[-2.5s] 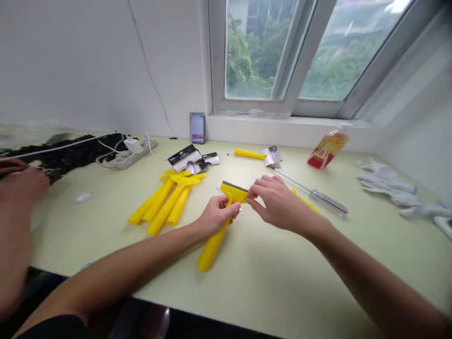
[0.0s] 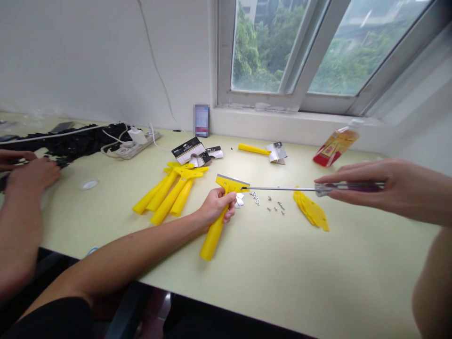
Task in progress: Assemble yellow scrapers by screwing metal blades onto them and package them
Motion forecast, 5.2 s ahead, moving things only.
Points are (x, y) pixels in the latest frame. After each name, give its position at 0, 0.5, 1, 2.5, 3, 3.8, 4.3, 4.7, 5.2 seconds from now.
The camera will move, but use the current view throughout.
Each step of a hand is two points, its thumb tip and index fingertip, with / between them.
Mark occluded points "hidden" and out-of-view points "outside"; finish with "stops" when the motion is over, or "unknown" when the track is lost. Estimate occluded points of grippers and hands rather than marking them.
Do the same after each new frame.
yellow scraper: (219, 220) (219, 218) (217, 217) (215, 215) (216, 215) (217, 215) (216, 215) (215, 213) (214, 207)
screwdriver with clear purple handle: (318, 189) (313, 181) (304, 168) hidden (303, 174) (308, 171) (306, 170) (302, 168) (308, 160)
left hand: (243, 194)/(233, 201) (241, 192)/(233, 201) (235, 187)/(230, 194) (231, 184)/(224, 192) (232, 185)/(224, 192) (233, 185)/(226, 193) (233, 185)/(224, 192) (233, 184)/(224, 191) (228, 180)/(221, 185)

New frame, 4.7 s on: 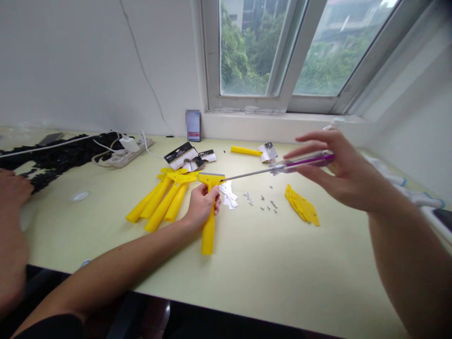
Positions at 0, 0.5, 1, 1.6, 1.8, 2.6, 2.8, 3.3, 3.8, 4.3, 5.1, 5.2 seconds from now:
yellow scraper: (209, 216) (208, 211) (214, 209) (218, 214) (217, 213) (219, 212) (219, 207) (216, 204) (215, 207) (214, 208) (219, 218) (219, 218)
screwdriver with clear purple handle: (278, 169) (286, 160) (268, 173) stops
left hand: (225, 186)/(217, 194) (220, 183)/(214, 188) (219, 190)/(228, 189) (233, 195)/(223, 185) (234, 196)/(224, 186) (239, 203)/(234, 195) (235, 197)/(237, 187) (229, 190)/(236, 181) (229, 188)/(234, 181) (229, 187)/(233, 181) (231, 195)/(237, 189) (232, 197)/(237, 190)
right hand: (296, 171)/(298, 140) (306, 160)/(299, 150) (283, 178)/(273, 170) (245, 194)/(244, 196) (247, 192)/(246, 194) (241, 192)/(242, 184) (246, 185)/(244, 177) (269, 207)/(269, 210) (259, 203)/(263, 206) (255, 198)/(255, 201) (245, 191)/(243, 192) (245, 191)/(244, 192)

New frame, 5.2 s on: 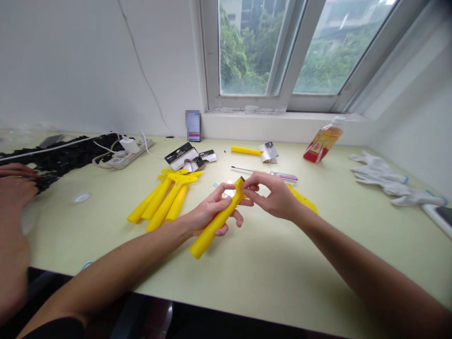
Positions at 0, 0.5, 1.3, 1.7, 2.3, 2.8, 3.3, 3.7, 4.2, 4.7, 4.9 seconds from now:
yellow scraper: (220, 218) (221, 218) (216, 213) (213, 206) (213, 207) (214, 207) (214, 208) (211, 202) (212, 204) stops
screwdriver with clear purple handle: (270, 173) (270, 173) (270, 171) (285, 156) (279, 164) (279, 164) (278, 166) (267, 165) (272, 161) (274, 160) (276, 161)
left hand: (233, 197)/(238, 190) (236, 202)/(238, 193) (231, 193)/(228, 183) (226, 186)/(220, 177) (226, 186)/(220, 177) (226, 186)/(220, 178) (226, 186)/(219, 179) (217, 181)/(213, 172) (217, 183)/(214, 173) (222, 184)/(214, 177) (224, 185)/(216, 179)
right hand: (246, 191)/(246, 192) (243, 188)/(249, 185) (288, 174)/(283, 171) (311, 151)/(305, 152) (306, 153)/(306, 161) (301, 151)/(308, 164) (294, 152)/(301, 164) (292, 162)/(289, 155) (299, 150)/(297, 144) (301, 150)/(296, 136) (302, 149)/(301, 136)

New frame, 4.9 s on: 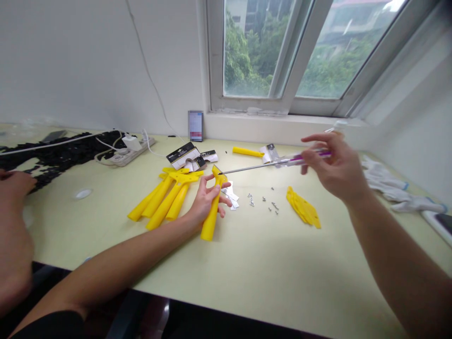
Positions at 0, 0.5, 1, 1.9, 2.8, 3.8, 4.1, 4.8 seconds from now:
screwdriver with clear purple handle: (278, 163) (275, 162) (274, 166) (276, 165) (274, 166) (295, 164) (291, 179) (292, 180)
left hand: (225, 185)/(217, 179) (224, 184)/(216, 178) (223, 184)/(215, 177) (224, 184)/(217, 175) (223, 184)/(217, 176) (223, 185)/(217, 176) (226, 185)/(218, 177) (210, 176)/(201, 166)
right hand: (304, 152)/(302, 139) (300, 158)/(300, 141) (298, 164)/(297, 144) (302, 152)/(300, 153) (298, 158)/(293, 147) (313, 154)/(307, 154) (308, 185)/(301, 179) (195, 157)/(195, 150)

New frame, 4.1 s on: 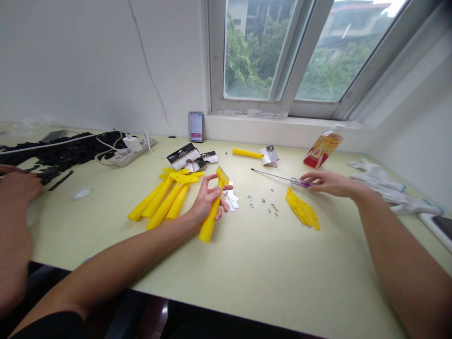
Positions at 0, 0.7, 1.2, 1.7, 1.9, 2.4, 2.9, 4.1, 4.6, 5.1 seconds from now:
yellow scraper: (214, 206) (207, 201) (205, 196) (191, 136) (210, 143) (232, 156) (264, 196) (230, 144) (248, 145) (256, 151)
black and white packaging card: (183, 155) (181, 156) (186, 149) (228, 188) (232, 178) (241, 181) (259, 162) (220, 122) (272, 143) (279, 144)
left hand: (226, 186)/(218, 178) (211, 177)/(202, 167) (209, 173)/(203, 166) (186, 121)/(187, 112) (205, 129)/(199, 115) (230, 141)/(224, 120) (244, 163)/(236, 129) (221, 130)/(222, 127) (271, 143)/(271, 145) (285, 151)/(284, 151)
right hand: (308, 187)/(300, 181) (195, 158)/(196, 151) (200, 146)/(202, 145) (251, 175)/(242, 168) (250, 168)/(243, 165) (249, 179)/(249, 168) (265, 165)/(271, 157) (274, 158)/(278, 158) (278, 158)/(280, 158) (284, 155)/(286, 155)

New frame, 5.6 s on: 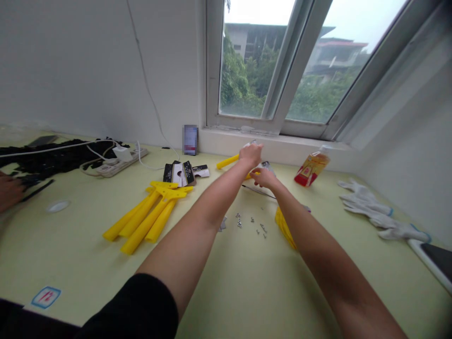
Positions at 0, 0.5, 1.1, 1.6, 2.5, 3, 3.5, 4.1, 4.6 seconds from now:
yellow scraper: (235, 159) (238, 160) (240, 167) (249, 166) (242, 165) stops
black and white packaging card: (256, 145) (261, 155) (267, 167) (257, 162) stops
yellow scraper in card sleeve: (252, 175) (245, 170) (244, 171) (252, 172) (244, 169) stops
metal blade: hidden hidden hidden (219, 207) (219, 207) (217, 207) (217, 208) (219, 204) (212, 215)
left hand: (256, 153)/(261, 151) (261, 158)/(264, 156) (267, 167)/(269, 160) (238, 173)/(241, 168) unknown
right hand: (249, 175)/(251, 173) (247, 174)/(248, 171) (267, 168)/(269, 169) unknown

